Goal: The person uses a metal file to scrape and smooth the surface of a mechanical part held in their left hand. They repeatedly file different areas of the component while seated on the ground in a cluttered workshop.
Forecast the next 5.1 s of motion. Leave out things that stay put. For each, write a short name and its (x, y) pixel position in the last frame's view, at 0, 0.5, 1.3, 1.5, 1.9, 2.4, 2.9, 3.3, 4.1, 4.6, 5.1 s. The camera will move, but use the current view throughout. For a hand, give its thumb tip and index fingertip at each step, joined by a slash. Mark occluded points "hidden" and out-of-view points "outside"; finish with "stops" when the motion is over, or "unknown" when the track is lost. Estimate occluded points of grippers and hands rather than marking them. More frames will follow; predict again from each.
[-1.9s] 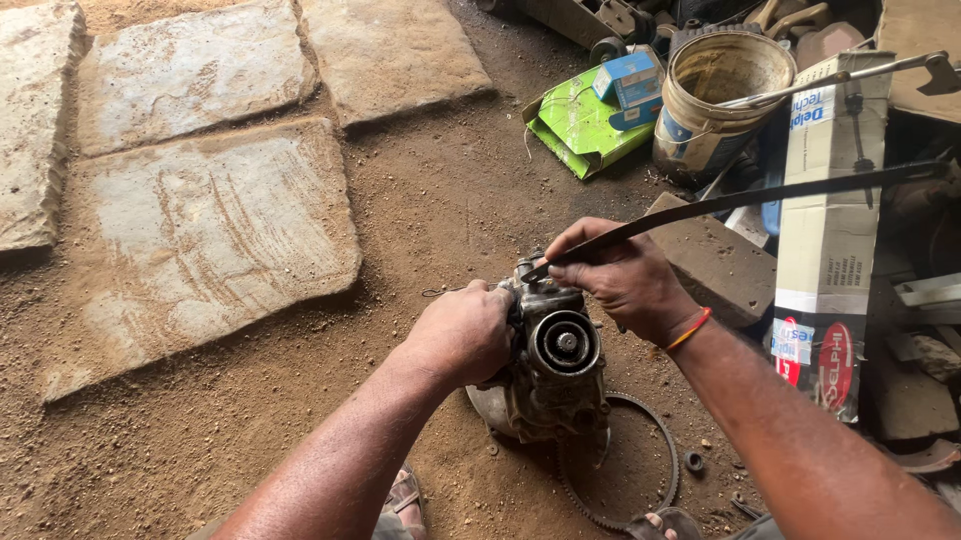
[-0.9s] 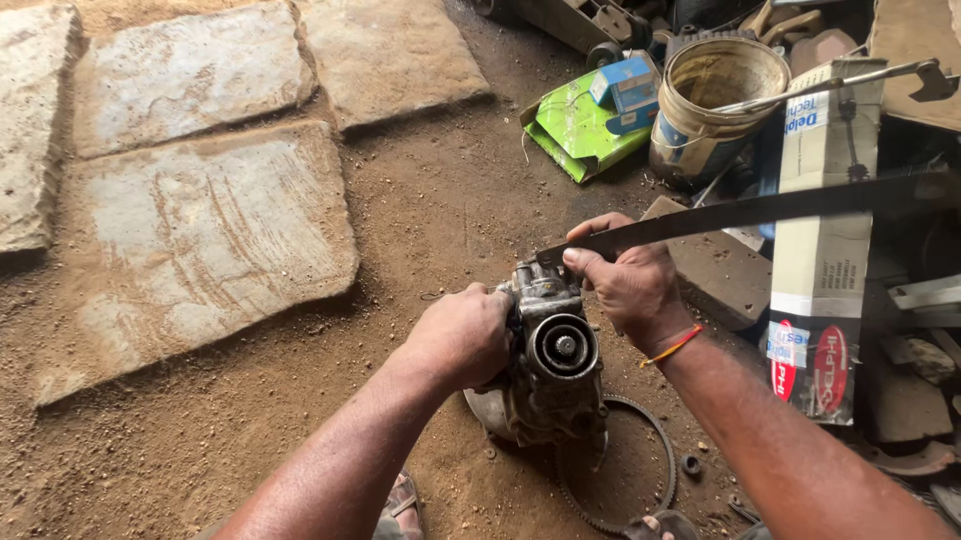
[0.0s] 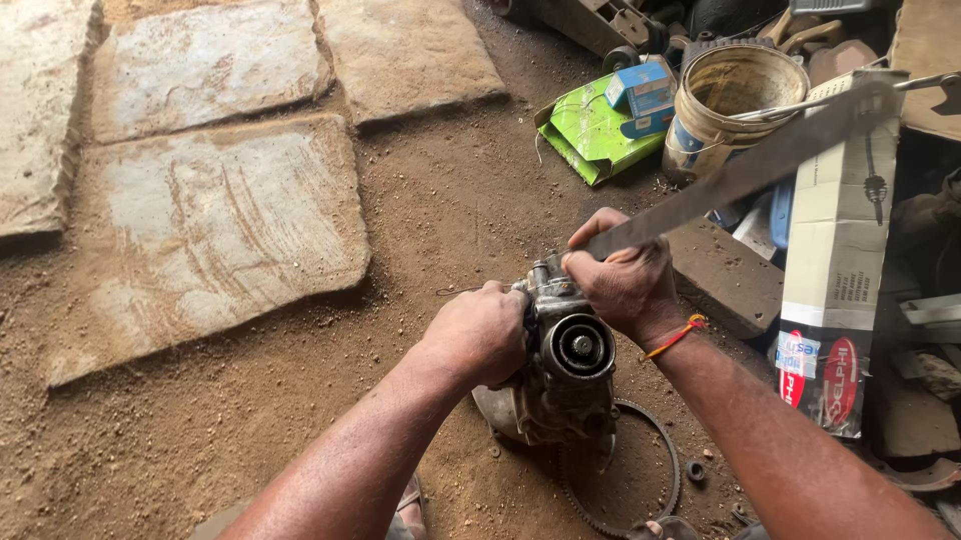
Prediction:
long flat metal saw blade: (743, 172) (739, 173) (732, 191) (746, 207) (765, 200) (746, 176) (744, 174) (683, 254) (737, 189) (755, 211) (816, 225)
dark cloth rag: (529, 320) (530, 323) (524, 315) (498, 295) (538, 250) (499, 303) (522, 307) (525, 310) (524, 308) (518, 266) (556, 236)
left hand: (511, 336)/(508, 322) (513, 334)/(510, 320) (518, 328)/(510, 335) (488, 265)/(485, 268) (540, 243)/(533, 235) (501, 296)/(487, 293) (510, 322)/(507, 305) (517, 325)/(510, 305) (515, 327)/(509, 302) (516, 251)/(509, 239) (548, 246)/(552, 219)
right hand: (570, 255)/(576, 254) (586, 233)/(594, 228) (583, 248)/(590, 244) (589, 236)/(596, 232) (578, 235)/(577, 228) (587, 251)/(580, 242) (572, 249)/(567, 233) (555, 261)/(558, 249) (589, 238)/(583, 240) (588, 241)/(577, 235) (670, 214)/(671, 201)

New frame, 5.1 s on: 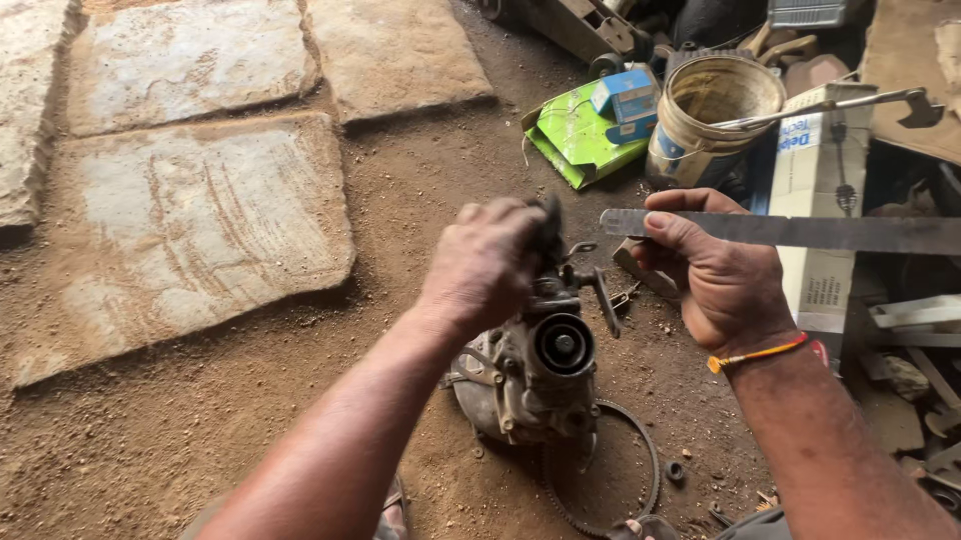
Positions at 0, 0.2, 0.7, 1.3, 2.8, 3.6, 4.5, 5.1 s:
long flat metal saw blade: (796, 231) (825, 245) (853, 246) (800, 242) (744, 226) (738, 235) (734, 277) (741, 235)
dark cloth rag: (547, 237) (574, 262) (518, 237) (454, 259) (451, 282) stops
left hand: (539, 247)/(543, 221) (561, 281)/(571, 272) (548, 280)/(554, 269) (452, 257)/(435, 265) (474, 334)/(474, 327) (480, 339)/(476, 328) (486, 341)/(474, 331) (486, 348)/(471, 336)
right hand: (658, 218)/(659, 206) (684, 226)/(684, 217) (707, 230)/(704, 219) (615, 263)/(610, 249) (570, 272)/(568, 259) (569, 262)/(567, 248) stops

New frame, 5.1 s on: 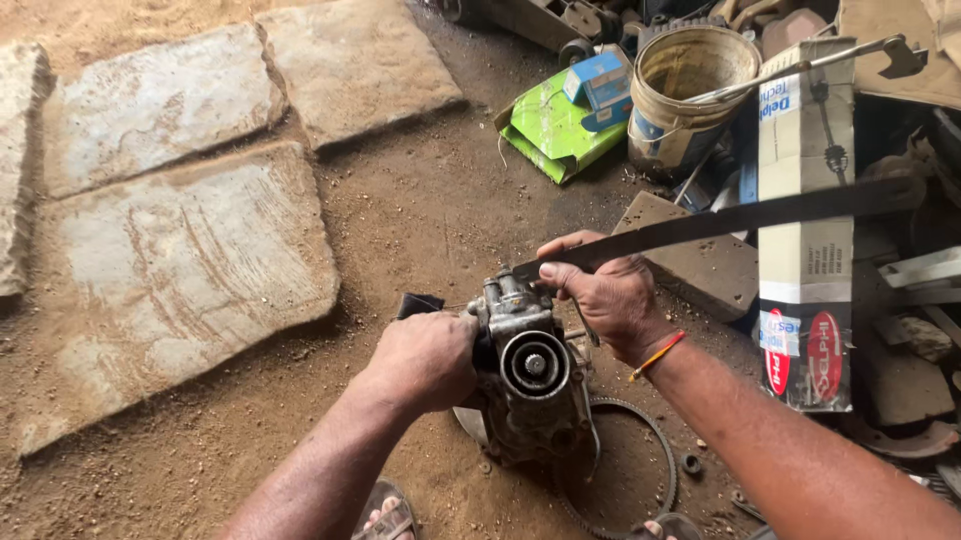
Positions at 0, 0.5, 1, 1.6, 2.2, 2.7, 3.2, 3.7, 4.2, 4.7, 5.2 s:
long flat metal saw blade: (718, 222) (707, 212) (715, 212) (670, 260) (717, 247) (721, 238) (648, 228) (719, 262) (725, 243) (723, 233) (718, 271)
right hand: (543, 269)/(540, 257) (537, 268)/(530, 259) (540, 269)/(537, 259) (533, 282)/(529, 269) (543, 284)/(538, 272) (537, 286)/(531, 276) (546, 292)/(544, 275) (547, 287)/(542, 273) (548, 292)/(545, 278) (553, 281)/(548, 265) (546, 294)/(537, 280)

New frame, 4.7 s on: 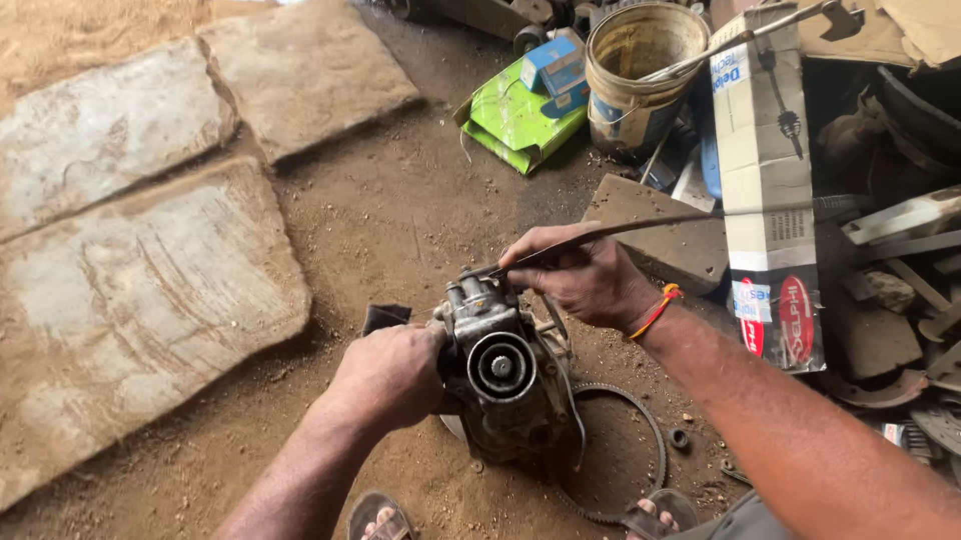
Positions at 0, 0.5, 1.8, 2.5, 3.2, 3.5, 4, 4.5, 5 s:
long flat metal saw blade: (676, 219) (674, 257) (673, 233) (612, 239) (631, 127) (577, 126) (566, 132) (547, 142) (566, 163)
right hand: (513, 283)/(507, 267) (508, 296)/(497, 282) (506, 290)/(500, 286) (508, 277)/(503, 274) (536, 249)/(522, 233) (512, 228)/(508, 230) (496, 267)/(489, 230) (497, 271)/(501, 254) (495, 282)/(498, 264)

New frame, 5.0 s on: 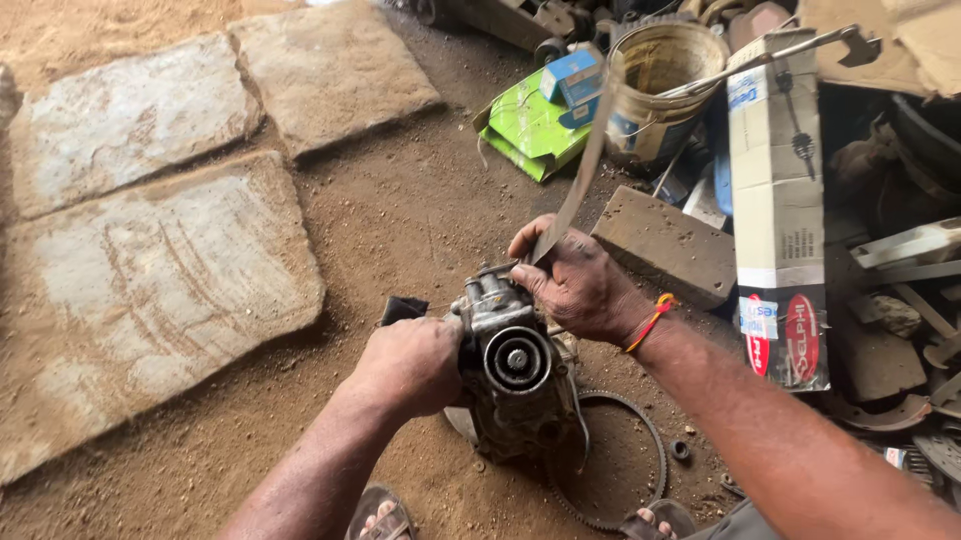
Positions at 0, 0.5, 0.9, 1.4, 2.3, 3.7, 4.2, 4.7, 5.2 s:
long flat metal saw blade: (589, 162) (600, 178) (604, 164) (619, 178) (619, 181) (639, 268) (781, 156) (862, 159) (897, 157)
dark cloth rag: (405, 309) (406, 308) (401, 311) (402, 310) (401, 307) (408, 311) (447, 273) (514, 277) (492, 252)
metal gearbox housing: (517, 374) (516, 373) (513, 374) (513, 372) (512, 370) (519, 373) (515, 371) (540, 365) (556, 362)
left hand: (467, 385)/(444, 361) (468, 387)/(445, 363) (471, 391)/(445, 358) (468, 392)/(444, 360) (469, 389)/(444, 356) (470, 386)/(450, 360) (450, 274)/(433, 263) (526, 283)/(508, 275) (509, 239)/(493, 234)
right hand: (513, 275)/(517, 257) (518, 272)/(516, 255) (515, 266)/(513, 250) (515, 272)/(513, 255) (514, 272)/(515, 253) (510, 278)/(506, 271) (599, 225)/(592, 218) (647, 237)/(641, 228) (704, 221)/(697, 208)

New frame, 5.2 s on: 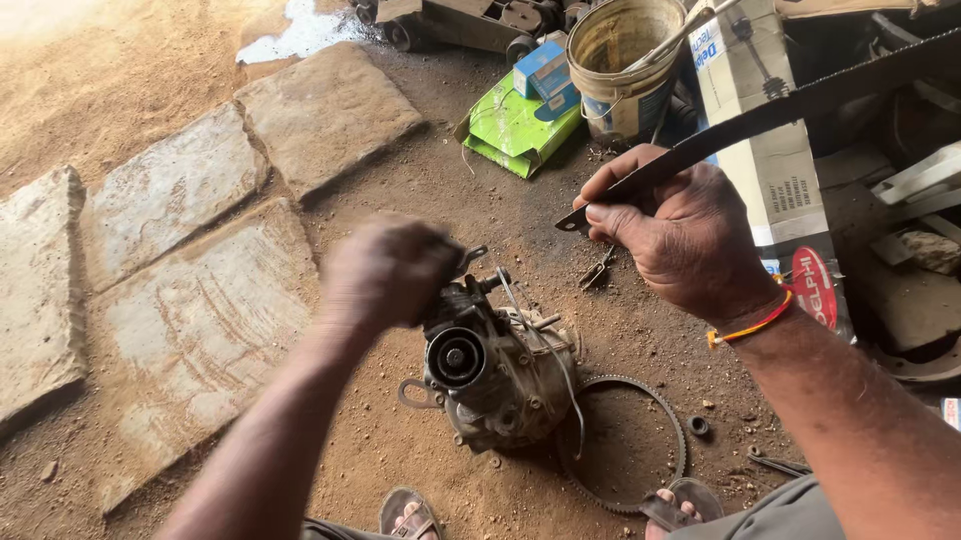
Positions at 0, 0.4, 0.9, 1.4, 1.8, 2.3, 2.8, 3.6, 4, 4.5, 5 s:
long flat metal saw blade: (766, 116) (785, 111) (773, 112) (774, 112) (754, 117) (690, 125) (646, 153) (624, 151) (639, 162) (632, 171) (594, 210)
dark cloth rag: (438, 270) (457, 290) (455, 297) (332, 328) (456, 292) (445, 301) (398, 333) (430, 306) stops
left hand: (449, 256)/(440, 252) (469, 309)/(461, 284) (452, 302)/(447, 305) (345, 284)/(339, 287) (458, 295)/(451, 292) (446, 300)/(450, 298) (383, 304)/(383, 313) (432, 317)/(423, 322) (430, 312)/(419, 317) stops
right hand: (598, 213)/(587, 202) (608, 211)/(599, 204) (593, 231)/(583, 225) (592, 242)/(587, 240) (574, 247)/(571, 247) (559, 258)/(552, 252) (537, 255)/(530, 248) (509, 241)/(512, 239) (519, 241)/(518, 225) (513, 240)/(514, 233) (530, 301)/(522, 301)

